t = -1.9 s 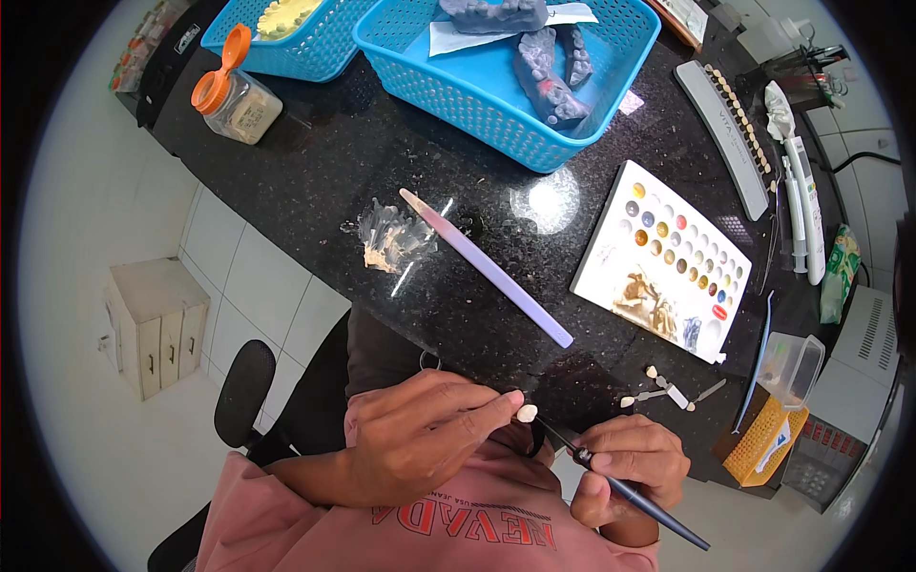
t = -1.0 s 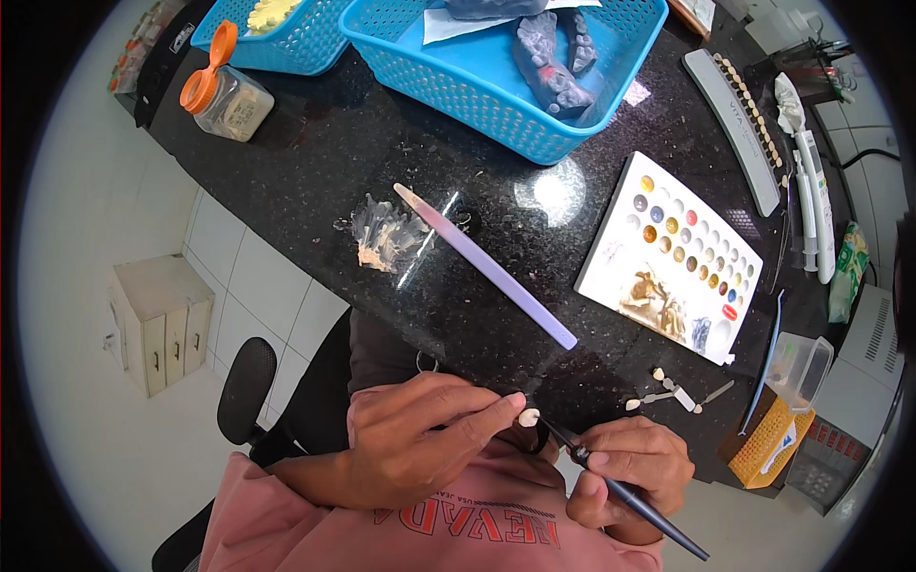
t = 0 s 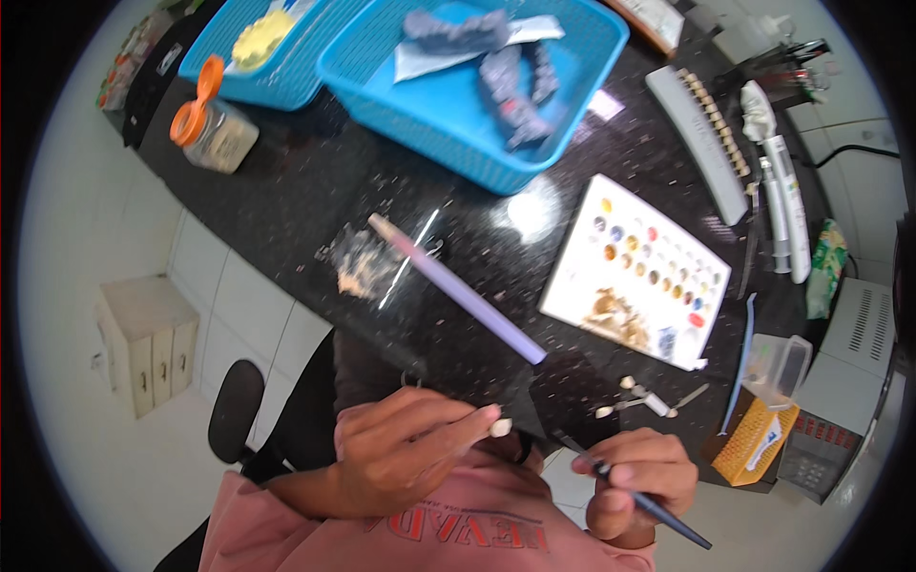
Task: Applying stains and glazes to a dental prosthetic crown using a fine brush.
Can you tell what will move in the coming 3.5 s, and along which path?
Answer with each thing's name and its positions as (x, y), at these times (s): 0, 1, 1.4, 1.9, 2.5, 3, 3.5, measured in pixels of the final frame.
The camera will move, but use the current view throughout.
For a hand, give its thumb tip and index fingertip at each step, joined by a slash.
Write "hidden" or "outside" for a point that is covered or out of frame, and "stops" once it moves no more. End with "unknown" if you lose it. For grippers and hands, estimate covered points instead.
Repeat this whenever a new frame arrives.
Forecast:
dark-handled fine brush: (635, 496) (726, 326) (724, 327) (619, 487) (584, 496) stops
ivory dental crown: (499, 426) (482, 448) (481, 449) (499, 420) stops
left hand: (470, 430)/(491, 412) (460, 446)/(477, 425) (457, 448)/(477, 427) (485, 423)/(493, 411) (470, 420)/(490, 405) stops
right hand: (589, 488)/(620, 464) (665, 299)/(677, 292) (672, 305)/(681, 298) (581, 476)/(603, 459) (537, 464)/(556, 458) stops

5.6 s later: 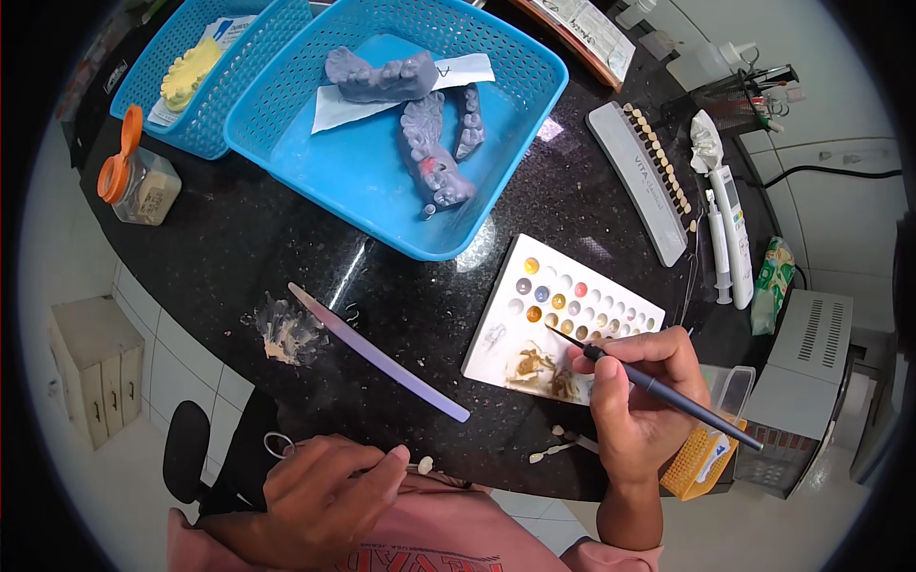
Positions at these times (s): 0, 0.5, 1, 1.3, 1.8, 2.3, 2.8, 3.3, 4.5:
dark-handled fine brush: (653, 386) (674, 476) (523, 523) stops
ivory dental crown: (425, 465) (441, 452) stops
metal ring-handled forceps: (336, 460) (354, 454) (342, 443) (344, 443) (344, 444) (344, 443) (344, 442) (344, 441) (335, 452)
left hand: (389, 473)/(405, 454) (390, 458)/(404, 440) (386, 471)/(407, 437) (388, 468)/(410, 436) (389, 470)/(408, 438) (388, 469)/(407, 437) (386, 471)/(407, 437) (387, 472)/(411, 438) (395, 459)/(395, 444)
right hand: (600, 354)/(615, 350) (648, 468)/(674, 433) (484, 496)/(505, 493) (478, 493)/(497, 491) (478, 494)/(496, 490) (479, 495)/(498, 493) (482, 497)/(499, 496) (491, 500)/(496, 491) (495, 497)/(505, 486)

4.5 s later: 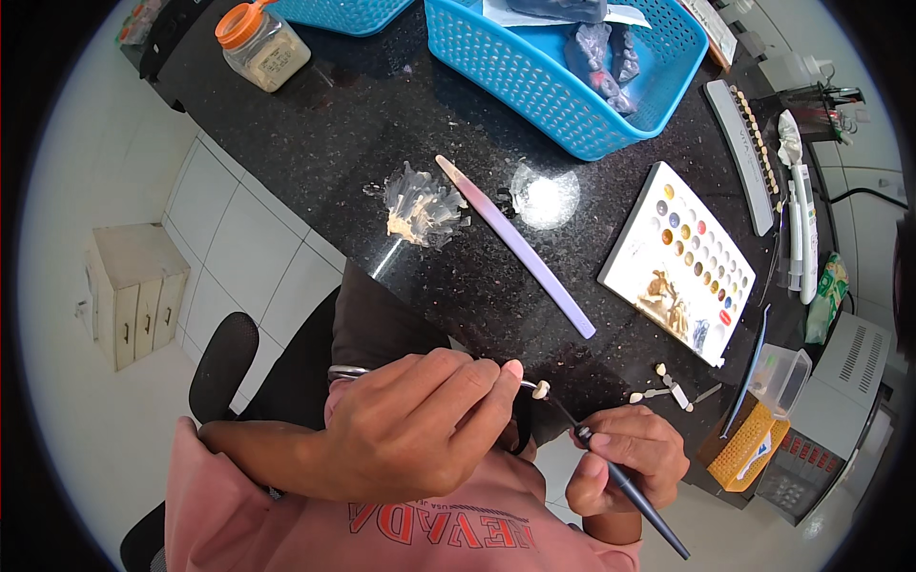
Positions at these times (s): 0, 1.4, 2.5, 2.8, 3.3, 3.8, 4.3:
dark-handled fine brush: (615, 473) (661, 504) (571, 522) (576, 524) (579, 514) (568, 496) (563, 498)
ivory dental crown: (540, 389) (508, 398) (554, 457) (558, 460) (553, 433) (544, 427) (542, 429)
metal ring-handled forceps: (422, 376) (533, 420) (564, 477) (565, 479) (574, 451) stops
bunch of tooth shade tabs: (666, 389) (646, 463) (585, 476) (588, 479) (583, 475) (568, 459) (563, 458)
left hand: (489, 392)/(497, 372) (516, 415)/(532, 407) (550, 472)/(565, 469) (553, 474)/(566, 473) (556, 451)/(568, 446) (550, 448)/(559, 437) (549, 450)/(556, 440)
right hand: (591, 445)/(604, 432) (658, 456)/(679, 453) (573, 485)/(590, 486) (574, 488)/(592, 490) (572, 483)/(591, 485) (563, 470)/(580, 468) (559, 473)/(575, 470)

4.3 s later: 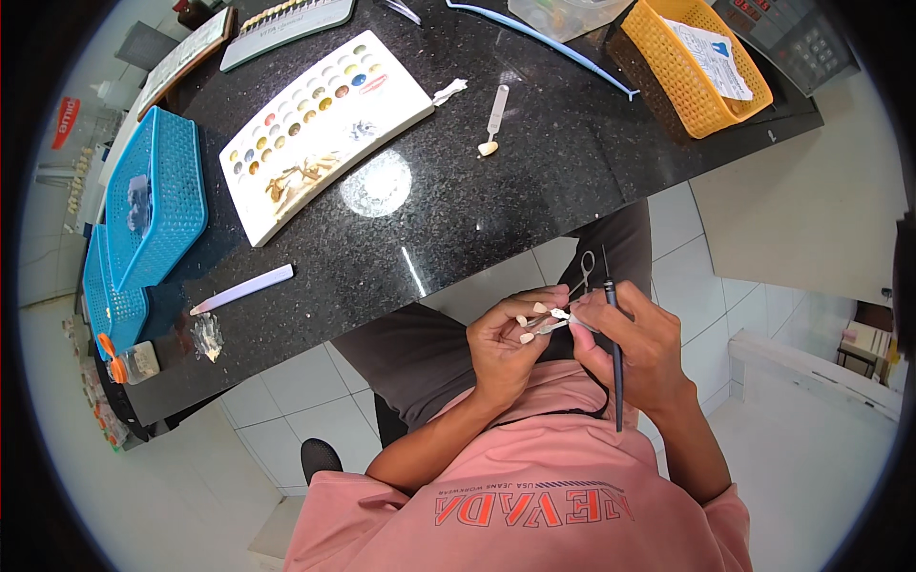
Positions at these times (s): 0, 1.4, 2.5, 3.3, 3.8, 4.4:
dark-handled fine brush: (617, 346) outside (250, 25) (264, 40) stops
ivory dental crown: (521, 319) (352, 383) (344, 411) (334, 418) (351, 424) (360, 428)
metal ring-handled forceps: (572, 292) (381, 380) (370, 398) (352, 402) (369, 408) (377, 411)
bunch of tooth shade tabs: (554, 320) (406, 211) stops
left hand: (556, 323)/(544, 311) (383, 380)/(363, 360) (366, 397)/(355, 384) (356, 409)/(333, 390) (367, 396)/(350, 382) (372, 385)/(361, 379)
right hand: (584, 331)/(586, 312) (275, 7)/(282, 13) (242, 97)/(252, 88) (263, 117)/(262, 110) (268, 125)/(265, 116) (264, 126)/(264, 116)

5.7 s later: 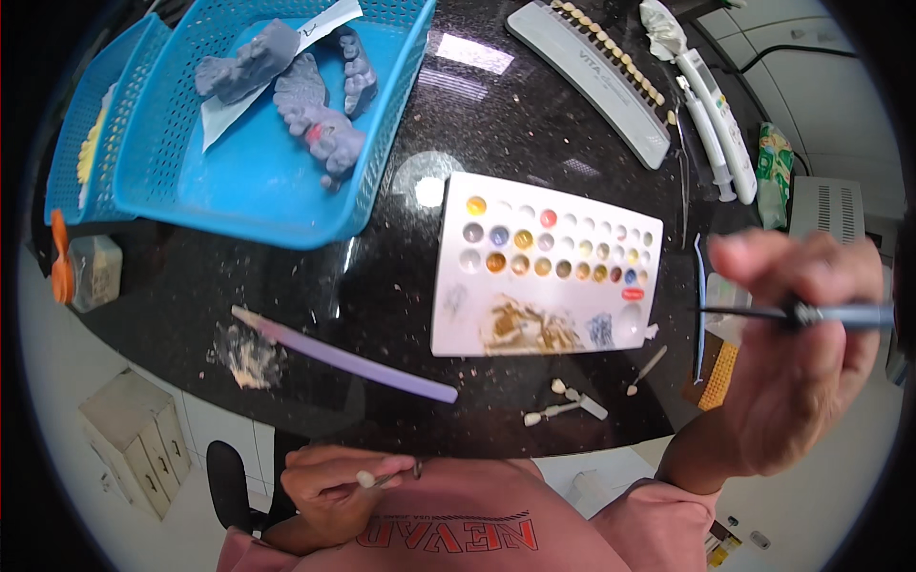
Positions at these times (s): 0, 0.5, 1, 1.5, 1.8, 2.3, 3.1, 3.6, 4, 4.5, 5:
dark-handled fine brush: (816, 313) (597, 496) (582, 505) (581, 505) (579, 503) (582, 505) (579, 508) (595, 509) (609, 510) (763, 319) (675, 199)
ivory dental crown: (365, 478) (459, 458) (470, 456) (472, 458) (473, 459) (475, 461) (473, 462) (472, 464) (471, 461) (455, 462) (443, 480)
metal ring-handled forceps: (396, 473) (477, 468) hidden hidden hidden hidden hidden hidden hidden (464, 472) hidden
left hand: (394, 469)/(396, 458) (470, 460)/(476, 450) (467, 459)/(479, 450) (465, 464)/(482, 449) (468, 464)/(483, 451) (469, 464)/(484, 451) (469, 465)/(484, 452) (468, 466)/(483, 451) (472, 463)/(482, 453) (466, 462)/(474, 451) (449, 475)/(456, 466)
right hand: (822, 338)/(795, 253) (550, 485)/(579, 470) (538, 496)/(561, 480) (533, 496)/(557, 482) (534, 493)/(557, 481) (536, 495)/(560, 482) (531, 500)/(556, 487) unknown

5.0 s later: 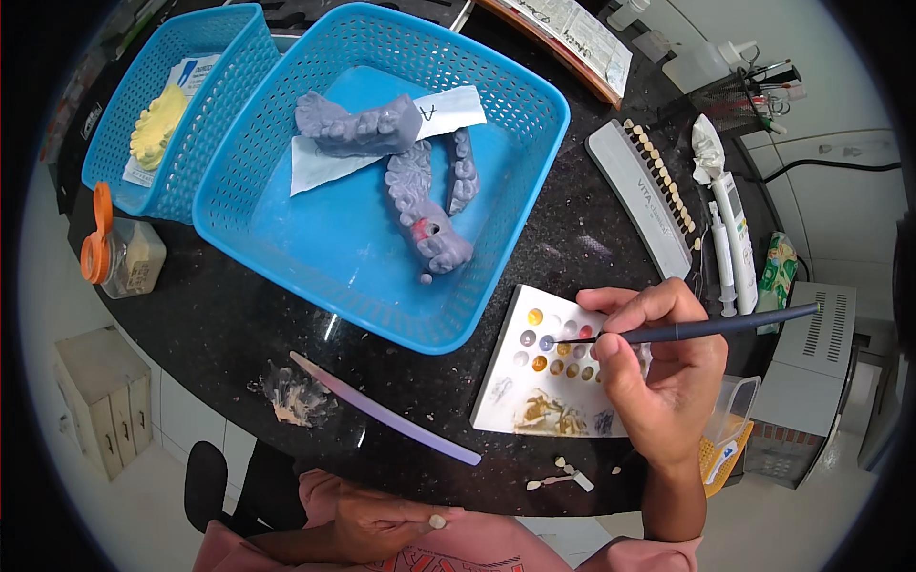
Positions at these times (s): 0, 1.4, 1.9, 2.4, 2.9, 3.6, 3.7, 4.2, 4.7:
dark-handled fine brush: (687, 329) (558, 565) (536, 558) (535, 558) (533, 558) (533, 560) (534, 561) (532, 561) (574, 566)
ivory dental crown: (437, 522) (446, 498) stops
left hand: (443, 518)/(451, 512) (451, 509)/(460, 499) stops
right hand: (603, 340)/(616, 335) (540, 569)/(565, 547) (503, 546)/(519, 536) unknown

